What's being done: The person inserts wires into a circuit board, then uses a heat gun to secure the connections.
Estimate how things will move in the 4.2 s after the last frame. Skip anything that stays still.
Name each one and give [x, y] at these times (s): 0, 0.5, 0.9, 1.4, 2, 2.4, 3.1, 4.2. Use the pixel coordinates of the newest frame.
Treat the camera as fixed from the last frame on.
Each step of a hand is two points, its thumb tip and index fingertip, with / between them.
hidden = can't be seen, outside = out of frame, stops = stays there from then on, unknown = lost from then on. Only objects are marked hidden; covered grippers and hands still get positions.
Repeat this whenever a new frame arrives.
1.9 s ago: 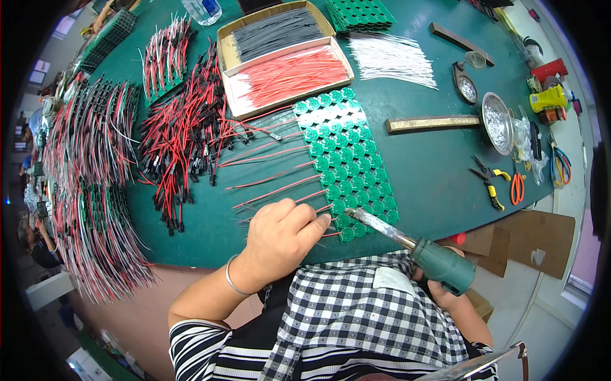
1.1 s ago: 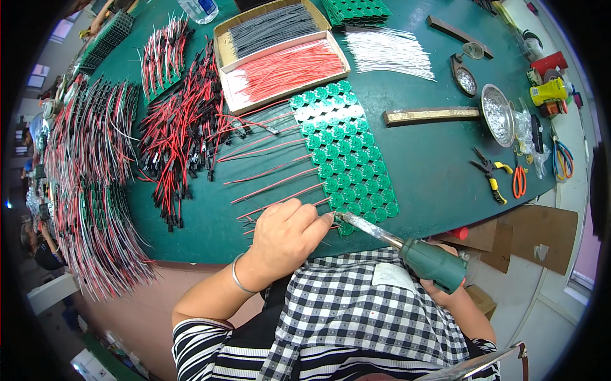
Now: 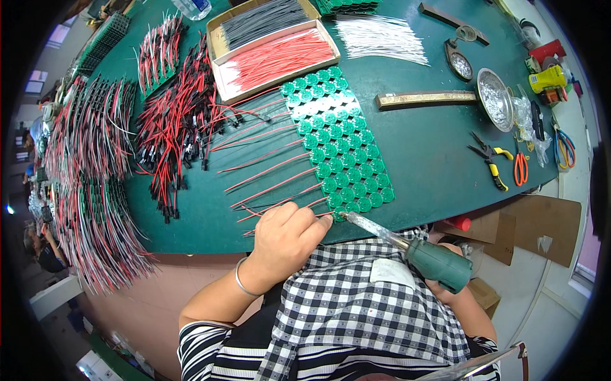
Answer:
green soldering gun: [429, 258] [423, 256] [440, 251] [440, 252] [429, 255] [439, 253] [431, 245] [436, 237]
left hand: [322, 228]/[326, 221] [320, 228]/[323, 221] [322, 225]/[322, 223] [328, 225]/[337, 218] [329, 223]/[337, 216] [330, 222]/[339, 215] [321, 210]/[331, 201] [318, 198]/[320, 190]
right hand: [418, 284]/[415, 263] [416, 281]/[413, 262] [424, 270]/[421, 259] [428, 266]/[424, 253] [420, 276]/[418, 261] [426, 276]/[421, 257] [422, 266]/[419, 250] [419, 257]/[417, 243]

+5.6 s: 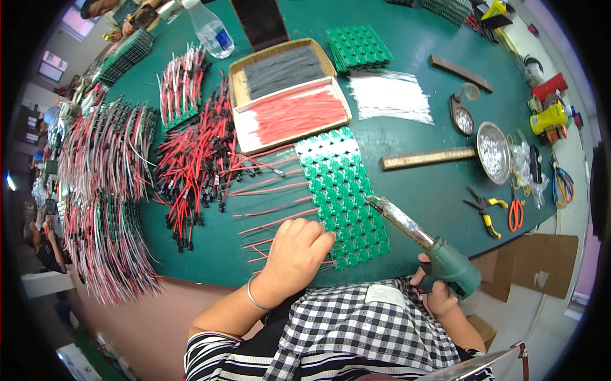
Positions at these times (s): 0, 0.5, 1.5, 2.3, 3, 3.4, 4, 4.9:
green soldering gun: [445, 261] [465, 235] [472, 184] [436, 176] [397, 188] [395, 189] [410, 184] [403, 205]
small bunch of black wires: hidden [303, 58] hidden [248, 139] [255, 147] [255, 148] [256, 145] [260, 156]
left hand: [325, 245]/[329, 239] [298, 61]/[296, 57] [340, 160]/[342, 155] [291, 166]/[297, 159] [296, 160]/[301, 152] [296, 161]/[301, 152] [296, 160]/[301, 152] [300, 172]/[307, 162]
right hand: [435, 283]/[433, 255] [458, 257]/[445, 228] [465, 210]/[461, 179] [434, 199]/[425, 180] [391, 212]/[393, 192] [388, 214]/[391, 194] [403, 214]/[405, 179] [395, 231]/[400, 206]

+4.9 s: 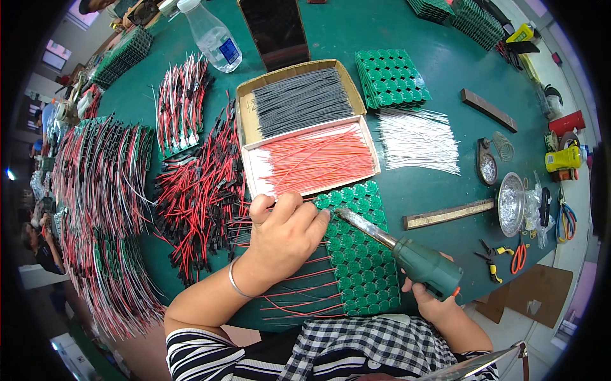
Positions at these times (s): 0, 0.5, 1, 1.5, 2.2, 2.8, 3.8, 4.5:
green soldering gun: [417, 260] [415, 259] [436, 262] [419, 272] [430, 274] [421, 284] [431, 292] [428, 297]
small bunch of black wires: [272, 205] [272, 204] [269, 206] [249, 233] [248, 234] [252, 245] [253, 261] [255, 264]
left hand: [316, 225]/[324, 214] [316, 225]/[324, 213] [316, 226]/[322, 215] [319, 237]/[327, 227] [319, 237]/[325, 226] [324, 249]/[330, 240] [325, 260]/[332, 251] [325, 264]/[333, 254]
right hand: [406, 286]/[414, 259] [408, 283]/[411, 261] [422, 288]/[421, 270] [406, 297]/[413, 271] [421, 296]/[419, 278] [406, 309]/[414, 282] [419, 312]/[414, 301] [410, 318]/[409, 305]

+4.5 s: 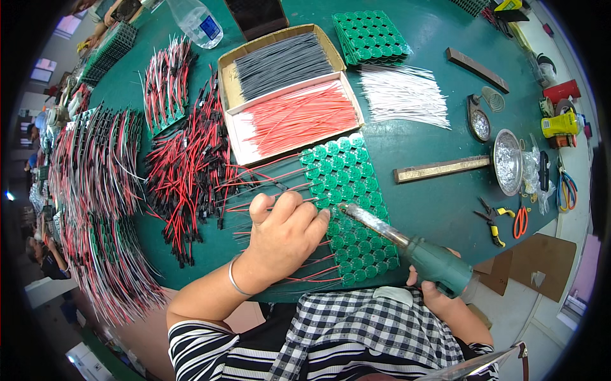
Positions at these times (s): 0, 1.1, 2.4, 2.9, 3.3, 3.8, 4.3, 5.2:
green soldering gun: [429, 259] [425, 269] [425, 280] [439, 280] [443, 278] [460, 261] [491, 249] [509, 233]
small bunch of black wires: [244, 229] [250, 240] [255, 251] [255, 251] hidden hidden hidden hidden
left hand: [317, 225]/[323, 213] [324, 237]/[329, 228] [327, 249]/[333, 239] [327, 249]/[332, 240] [320, 247]/[328, 241] [186, 216]/[187, 214] [318, 97]/[315, 94] [414, 83]/[413, 78]
right hand: [411, 283]/[409, 269] [412, 292]/[413, 271] [418, 298]/[414, 281] [418, 301]/[415, 291] [427, 295]/[422, 287] [449, 284]/[440, 253] [482, 272]/[478, 236] [499, 254]/[498, 228]

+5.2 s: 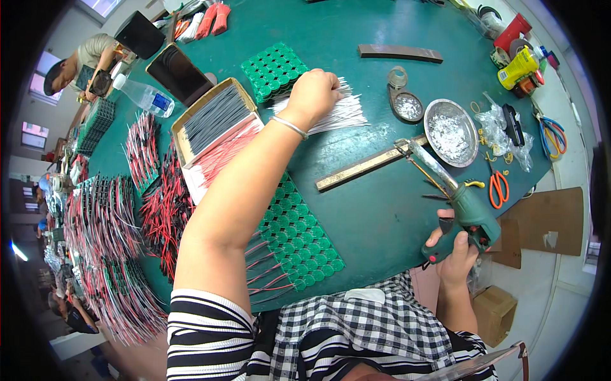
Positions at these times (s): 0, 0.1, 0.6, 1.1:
small bunch of white wires: [342, 90] [342, 90] [342, 86] [360, 86]
left hand: [335, 93]/[334, 88] [338, 94]/[334, 89] [338, 95]/[336, 92] [340, 92]/[349, 87]
right hand: [464, 233]/[459, 205] [464, 230]/[459, 205] [469, 224]/[463, 201] [472, 222]/[465, 200]

